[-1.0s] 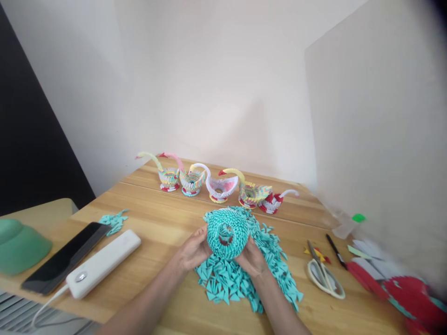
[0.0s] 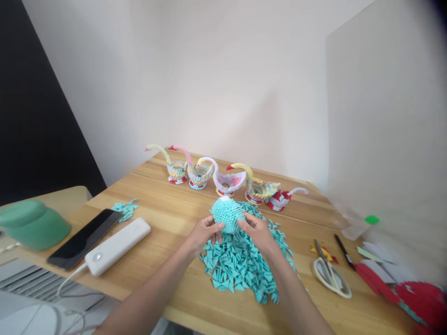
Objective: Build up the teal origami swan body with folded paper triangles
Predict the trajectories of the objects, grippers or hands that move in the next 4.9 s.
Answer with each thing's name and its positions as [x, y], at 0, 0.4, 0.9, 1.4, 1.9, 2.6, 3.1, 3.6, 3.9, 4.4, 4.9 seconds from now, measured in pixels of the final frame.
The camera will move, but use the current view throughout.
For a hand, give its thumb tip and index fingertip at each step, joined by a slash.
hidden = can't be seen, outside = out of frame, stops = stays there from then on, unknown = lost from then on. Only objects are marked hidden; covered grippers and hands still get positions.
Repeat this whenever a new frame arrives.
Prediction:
left hand: [226, 223]/[224, 226] [226, 224]/[222, 227] [227, 226]/[224, 226] [227, 226]/[222, 227] [227, 226]/[222, 227] [229, 228]/[225, 227] [228, 225]/[222, 228] [230, 229]/[224, 231] [231, 230]/[222, 234] [226, 223]/[219, 229] [229, 230]/[219, 236]
right hand: [236, 220]/[232, 217] [232, 223]/[230, 220] [236, 218]/[235, 217] [232, 223]/[230, 224] [230, 225]/[230, 225] [232, 224]/[232, 224] [231, 222]/[231, 226] [234, 225]/[235, 228] [233, 226]/[232, 227] [236, 225]/[234, 225] [236, 226]/[237, 231]

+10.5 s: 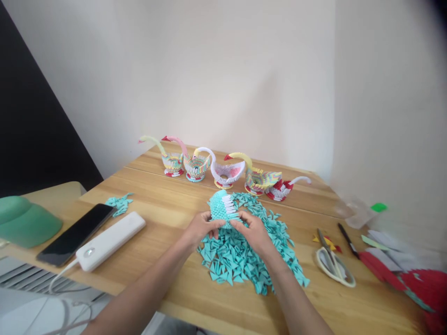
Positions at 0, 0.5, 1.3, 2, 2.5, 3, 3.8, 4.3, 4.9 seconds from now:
teal origami swan body: [223, 207] [223, 206] [221, 203] [207, 193] [195, 199] [195, 199] [201, 200] stops
left hand: [226, 221]/[220, 223] [228, 221]/[223, 220] [217, 209]/[216, 215] [186, 204]/[187, 201] [175, 221]/[173, 207] [178, 233]/[180, 219] [206, 209]/[203, 205] [200, 212]/[202, 206] [222, 254]/[222, 253]
right hand: [230, 220]/[230, 221] [233, 216]/[230, 216] [236, 212]/[232, 202] [210, 206]/[206, 201] [233, 226]/[232, 215] [257, 280]/[254, 278] [270, 291]/[261, 283] [268, 291]/[260, 283] [285, 310]/[276, 301]

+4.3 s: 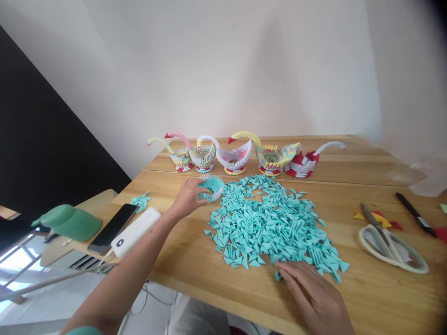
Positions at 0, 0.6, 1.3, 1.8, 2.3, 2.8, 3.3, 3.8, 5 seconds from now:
left hand: [208, 201]/[210, 194] [228, 238]/[229, 237] [249, 245]/[252, 250] [251, 227]/[256, 232] [252, 222]/[257, 224] [213, 224]/[218, 223] [246, 210]/[250, 212] [244, 217]/[244, 220] [246, 218]/[245, 219]
right hand: [285, 275]/[276, 267] [309, 296]/[297, 286] [279, 257]/[276, 255] [274, 241]/[269, 243] [272, 240]/[268, 243] [266, 239]/[265, 242] [263, 222]/[264, 224] [248, 218]/[250, 220] [249, 215]/[252, 219]

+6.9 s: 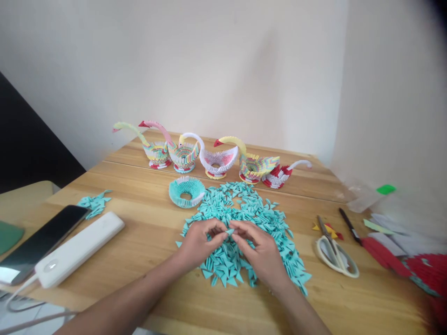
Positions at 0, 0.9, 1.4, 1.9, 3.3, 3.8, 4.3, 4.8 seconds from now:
folded teal paper triangle: [230, 232] [226, 237] [230, 234] [229, 232] [229, 234] [232, 232] [231, 241] [231, 239]
left hand: [227, 234]/[227, 236] [227, 229]/[225, 240] [228, 232]/[226, 235] [229, 232]/[226, 237] [228, 232]/[227, 222] [231, 230]/[228, 237] [230, 236]/[224, 246] [228, 234]/[225, 244]
right hand: [233, 235]/[228, 224] [232, 237]/[228, 234] [233, 230]/[233, 233] [234, 235]/[227, 230] [231, 233]/[225, 220] [235, 232]/[228, 223] [231, 234]/[224, 232] [231, 236]/[224, 232]

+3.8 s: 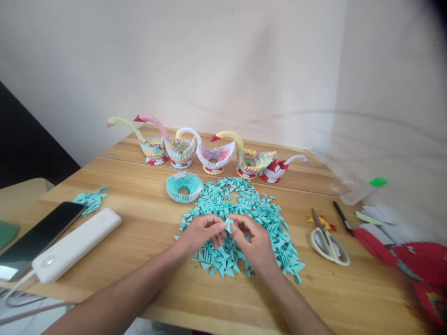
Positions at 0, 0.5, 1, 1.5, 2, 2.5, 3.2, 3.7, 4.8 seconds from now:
left hand: [228, 223]/[225, 230] [227, 229]/[222, 239] [225, 227]/[222, 237] [225, 228]/[222, 237] [226, 228]/[221, 238] [225, 225]/[219, 236] [224, 225]/[219, 237] [225, 225]/[219, 236] [223, 229]/[223, 232]
right hand: [232, 225]/[226, 217] [228, 227]/[221, 225] [228, 229]/[221, 225] [228, 229]/[221, 225] [228, 229]/[221, 225] [227, 232]/[221, 224] [226, 232]/[221, 224] [226, 231]/[222, 225] [229, 228]/[225, 223]

